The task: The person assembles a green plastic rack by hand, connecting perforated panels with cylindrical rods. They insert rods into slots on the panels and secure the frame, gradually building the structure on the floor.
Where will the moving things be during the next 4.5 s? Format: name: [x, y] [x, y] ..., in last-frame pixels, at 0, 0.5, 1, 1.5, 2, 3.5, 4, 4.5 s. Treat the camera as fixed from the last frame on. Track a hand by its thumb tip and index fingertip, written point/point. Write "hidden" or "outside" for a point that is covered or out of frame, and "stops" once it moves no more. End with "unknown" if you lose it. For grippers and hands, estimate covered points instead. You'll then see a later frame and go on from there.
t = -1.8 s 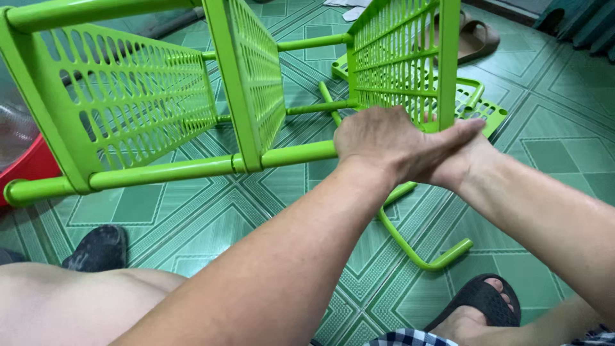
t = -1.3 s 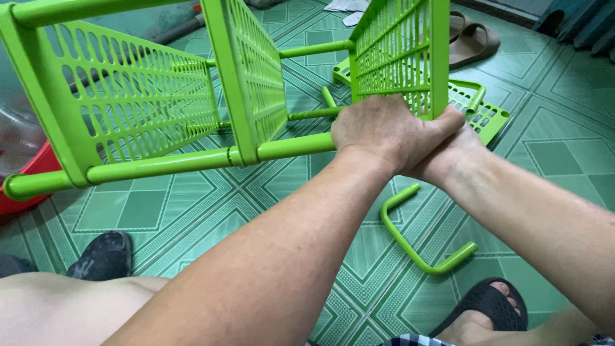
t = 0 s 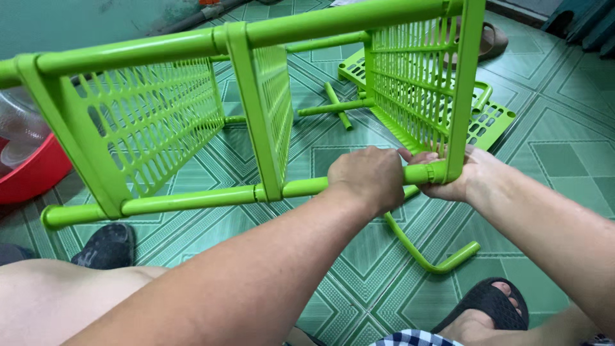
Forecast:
green plastic rack: [267, 106] [265, 106] [257, 114] [266, 123] [271, 140] [301, 138] [298, 139] [299, 134]
left hand: [389, 189]/[386, 183] [386, 214]/[376, 200] [385, 192]/[381, 184] [393, 221]/[386, 189] [423, 116]/[391, 88] [301, 149]/[295, 149] [292, 145]/[290, 145] [297, 139]/[296, 143]
right hand: [427, 149]/[401, 152] [421, 149]/[395, 157] [426, 144]/[401, 154] [412, 160]/[399, 170] [414, 176]/[399, 183] [446, 124]/[417, 150] [430, 156]/[426, 140] [433, 151]/[426, 129]

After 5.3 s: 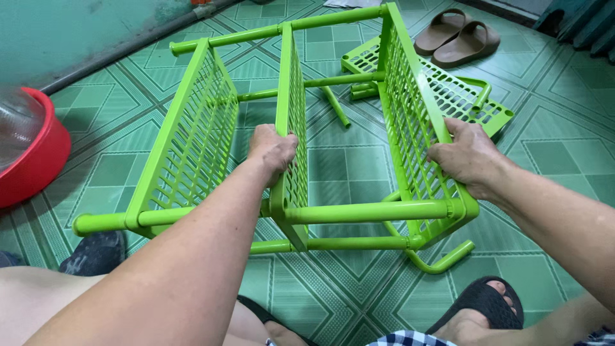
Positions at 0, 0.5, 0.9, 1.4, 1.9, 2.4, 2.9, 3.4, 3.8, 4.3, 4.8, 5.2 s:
green plastic rack: [292, 133] [292, 129] [293, 124] [299, 116] [303, 113] [306, 110] [325, 121] [332, 126] [329, 132] [336, 131] stops
left hand: [294, 139]/[294, 142] [292, 137]/[294, 137] [296, 134]/[296, 136] [302, 126]/[302, 127] [307, 123]/[307, 127] [308, 109]/[307, 112] [331, 125]/[324, 129] [349, 149]/[340, 149] [321, 228]/[321, 212] [343, 227]/[336, 208] [346, 225]/[339, 204] [356, 154]/[338, 153]
right hand: [427, 154]/[421, 134] [434, 151]/[423, 131] [434, 156]/[426, 134] [443, 150]/[438, 129] [449, 146]/[443, 124] [431, 153]/[428, 145] [465, 130]/[462, 109] [453, 147]/[468, 120] [373, 234]/[373, 211] [379, 212]/[380, 196] [373, 211]/[377, 198] [377, 238]/[375, 221]

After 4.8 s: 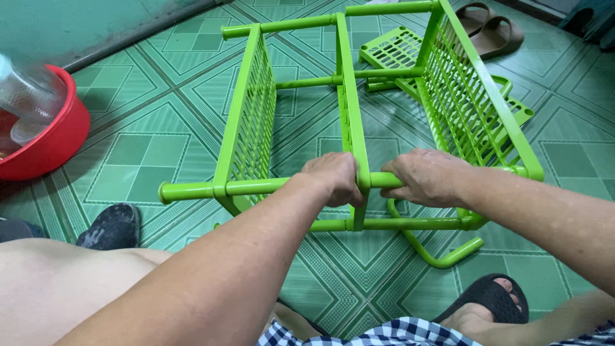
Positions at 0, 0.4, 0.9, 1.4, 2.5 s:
green plastic rack: [352, 119] [352, 121] [352, 123] [351, 125] [336, 86]
left hand: [357, 211]/[351, 191] [370, 142]/[352, 141] [361, 130]/[358, 130] [367, 137]/[363, 134] [340, 98]/[339, 78]
right hand: [385, 199]/[389, 186] [387, 226]/[385, 209] [384, 199]/[386, 177] [482, 147]/[478, 132] [479, 129]/[492, 95]

